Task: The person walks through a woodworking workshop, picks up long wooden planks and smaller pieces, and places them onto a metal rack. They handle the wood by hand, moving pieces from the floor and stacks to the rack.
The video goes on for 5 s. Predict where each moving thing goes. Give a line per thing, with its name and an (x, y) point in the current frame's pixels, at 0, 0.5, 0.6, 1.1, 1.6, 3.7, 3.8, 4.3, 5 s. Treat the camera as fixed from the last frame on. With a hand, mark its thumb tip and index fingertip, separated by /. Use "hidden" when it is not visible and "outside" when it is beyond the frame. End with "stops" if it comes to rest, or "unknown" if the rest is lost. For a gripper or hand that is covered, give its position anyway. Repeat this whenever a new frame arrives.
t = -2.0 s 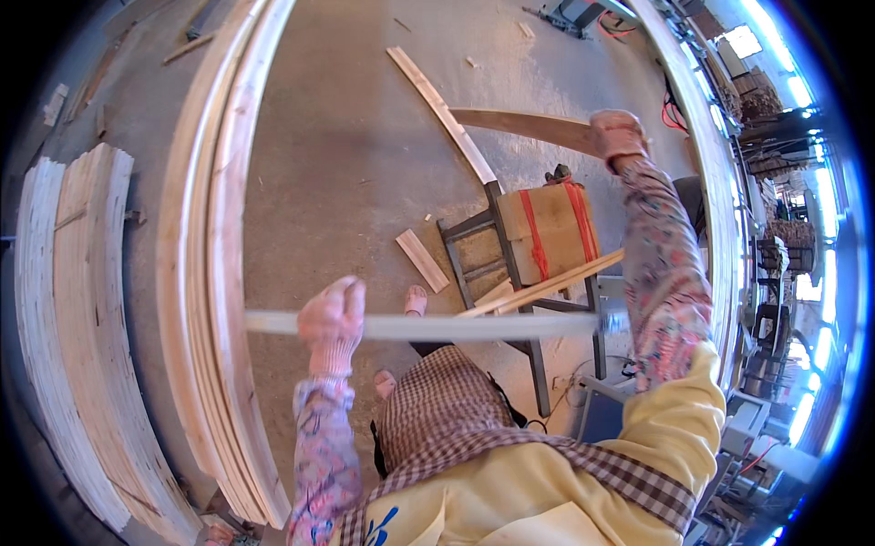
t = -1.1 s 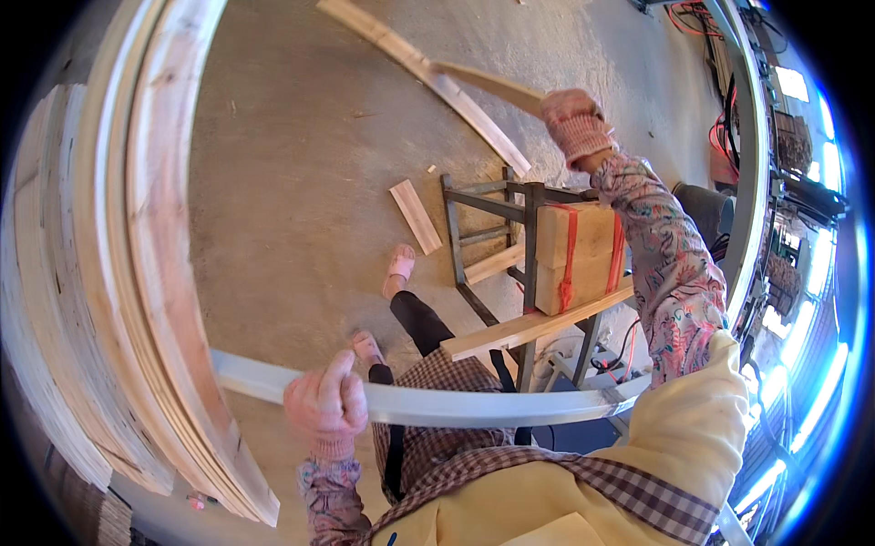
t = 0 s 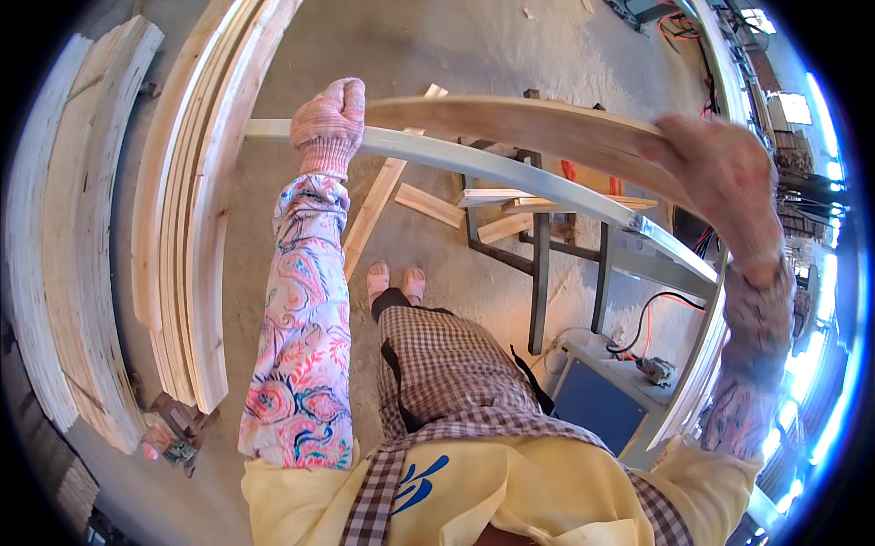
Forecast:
medium-length wooden plank: (526, 126) (562, 240) (513, 282) (410, 357) (351, 306) (294, 289) stops
short finger-jointed wood piece: (429, 206) (429, 206) (429, 206) (429, 206) (429, 206) (416, 229) (414, 229) (389, 217) (373, 215)
short wood piece with a knot: (506, 228) (506, 228) (506, 228) (506, 228) (506, 228) (482, 296) (480, 298) (442, 275) (423, 263)
left hand: (362, 84)/(354, 88) (453, 323)/(448, 293) (465, 386)/(474, 361) (407, 403)/(403, 396) (361, 378)/(369, 370) (417, 247)/(414, 224) (414, 250)/(410, 225) (385, 258)/(370, 239) (389, 267)/(349, 257)
right hand: (660, 151)/(677, 147) (654, 445)/(644, 445) (630, 465)/(627, 458) (483, 445)/(478, 444) (388, 391)/(388, 385) (488, 310)/(487, 306) (485, 315)/(484, 312) (451, 291)/(453, 274) (437, 286)/(440, 258)

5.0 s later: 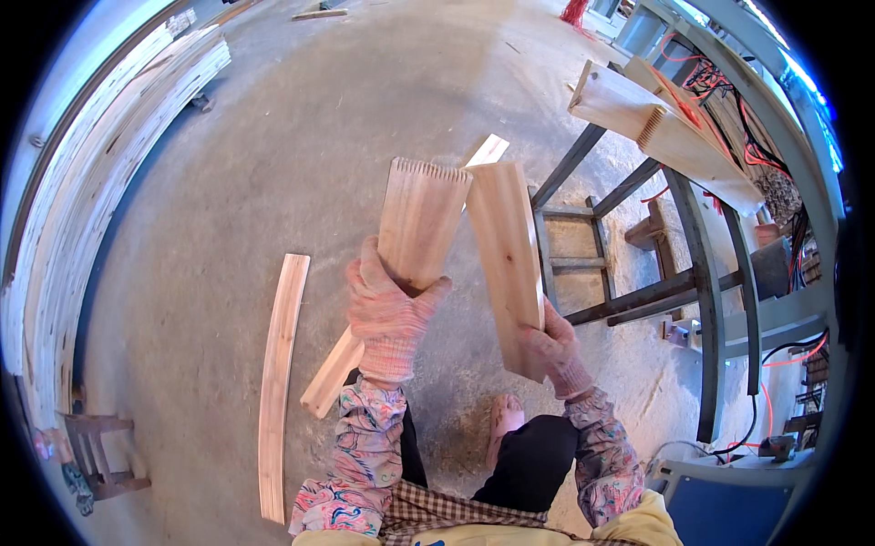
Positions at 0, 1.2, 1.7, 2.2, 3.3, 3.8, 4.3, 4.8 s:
medium-length wooden plank: (276, 382) (276, 382) (276, 382) (276, 382) (276, 382) (276, 382) (311, 381) (340, 341)
long wooden plank: (344, 355) (344, 355) (344, 355) (344, 355) (376, 290) (317, 334) (330, 335) (362, 301)
short finger-jointed wood piece: (417, 232) (696, 299) (720, 200) (698, 175) hidden hidden hidden (714, 206)
short wood piece with a knot: (510, 266) (702, 314) (713, 211) (701, 167) hidden hidden hidden (722, 196)
left hand: (440, 286)/(368, 240) (586, 352)/(597, 279) (430, 317)/(436, 301) (319, 346)/(317, 336) (347, 367)/(333, 355) (307, 450)/(267, 421) (309, 433)/(291, 426) (328, 429)/(313, 430)
right hand: (526, 334)/(528, 291) (700, 325)/(669, 276) (744, 189)/(733, 190) (679, 192)/(713, 147) unknown

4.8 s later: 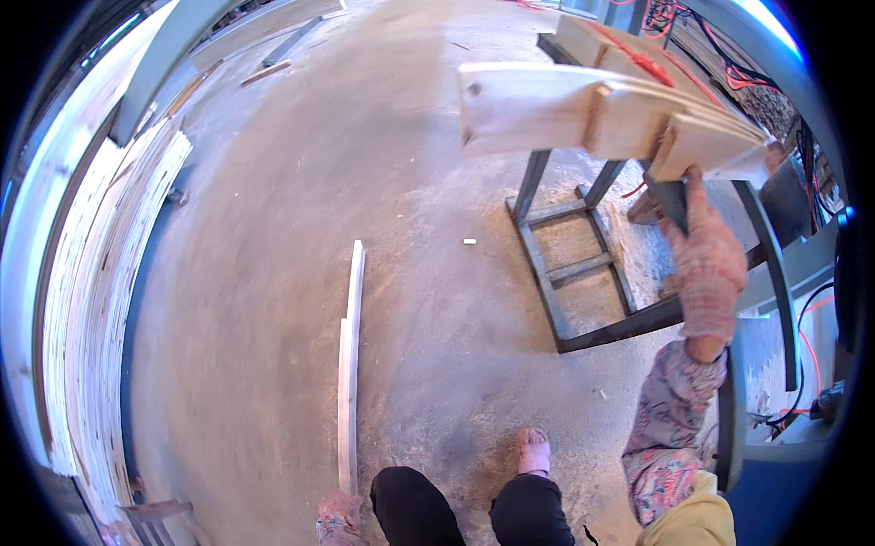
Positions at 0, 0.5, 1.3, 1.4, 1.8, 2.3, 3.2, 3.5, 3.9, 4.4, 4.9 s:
medium-length wooden plank: (344, 416) (297, 538) hidden hidden hidden hidden hidden hidden hidden hidden hidden
long wooden plank: (353, 375) (338, 443) hidden hidden hidden hidden hidden hidden hidden hidden hidden
left hand: (357, 499)/(343, 501) outside unknown
right hand: (671, 229)/(693, 168) (654, 251)/(679, 196) unknown

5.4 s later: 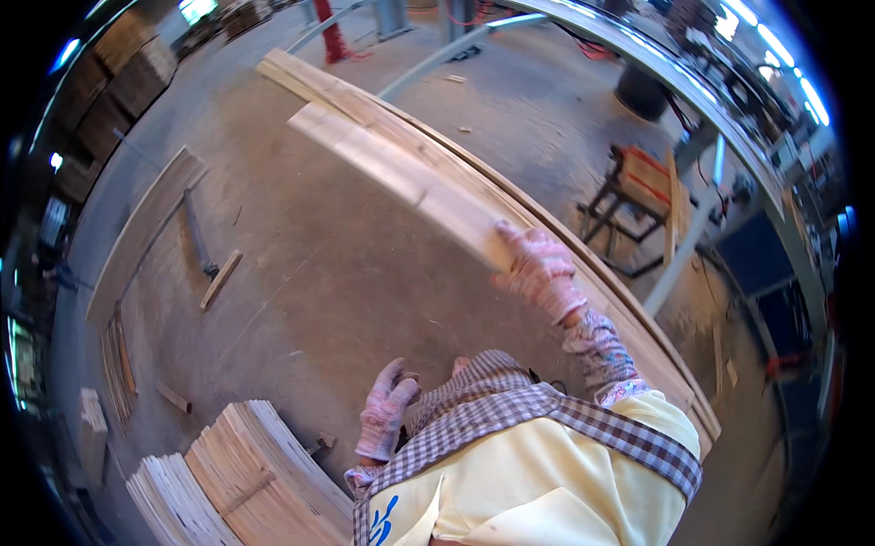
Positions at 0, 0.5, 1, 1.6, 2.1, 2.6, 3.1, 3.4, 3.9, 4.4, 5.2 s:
medium-length wooden plank: (499, 257) (389, 120) (389, 128) (460, 207) (464, 203) (446, 180) (429, 164) (401, 168) (390, 173) (406, 212) (691, 342)
long wooden plank: (479, 225) (372, 99) (394, 121) (481, 214) (489, 214) (456, 176) (438, 161) (416, 167) (409, 176) (424, 216) (723, 314)
long wooden plank: (444, 171) (444, 171) (444, 171) (444, 171) (444, 171) (444, 171) (427, 139) (412, 142) (407, 144) (421, 194) (757, 322)
left hand: (411, 382)/(401, 363) (346, 231)/(356, 235) (374, 134)/(394, 108) (368, 137)/(397, 110) (375, 147)/(419, 120) (387, 136)/(416, 126) (369, 131)/(365, 95) (331, 114)/(350, 125) (327, 107)/(333, 117) (346, 93)/(362, 104) (664, 404)/(671, 389)
right hand: (500, 284)/(506, 229) (385, 132)/(396, 101) (398, 153)/(400, 122) (431, 186)/(438, 158) (463, 276)/(502, 246) (470, 216)/(483, 174) (458, 224)/(470, 180) (443, 227)/(455, 178) (442, 235)/(445, 194) (430, 293)/(457, 272) (548, 460)/(553, 448)

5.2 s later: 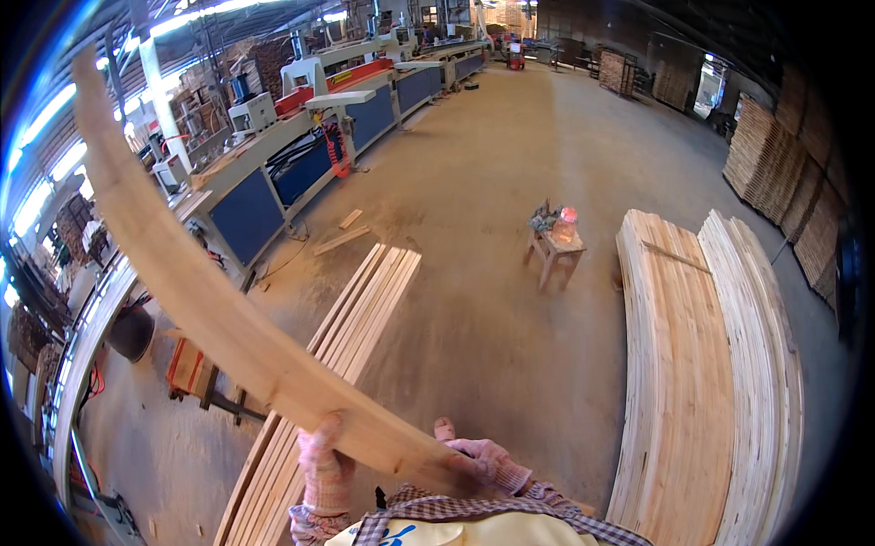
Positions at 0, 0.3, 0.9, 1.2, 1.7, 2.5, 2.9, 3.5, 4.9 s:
medium-length wooden plank: (280, 375) (372, 241) (470, 163) (478, 165) (502, 158) (480, 133) (476, 134) (480, 142) (501, 89)
long wooden plank: (246, 344) (351, 211) (455, 149) (468, 157) (496, 158) (479, 135) (475, 134) (481, 140) (499, 88)
long wooden plank: (226, 325) (336, 196) (448, 145) (461, 157) (498, 165) (492, 139) (488, 136) (492, 140) (503, 92)
left hand: (329, 419)/(325, 392) (425, 276)/(421, 270) (488, 172)/(486, 178) (489, 174)/(488, 184) (507, 153)/(517, 166) (492, 128)/(501, 133) (477, 135)/(485, 137) (472, 158)/(478, 162) (504, 92)/(506, 99)
right hand: (449, 460)/(441, 450) (502, 367)/(493, 372) (538, 231)/(531, 245) (532, 203)/(529, 213) (527, 150)/(528, 164) (490, 103)/(499, 118) (479, 115)/(485, 125) (467, 133)/(471, 139) (508, 93)/(509, 100)

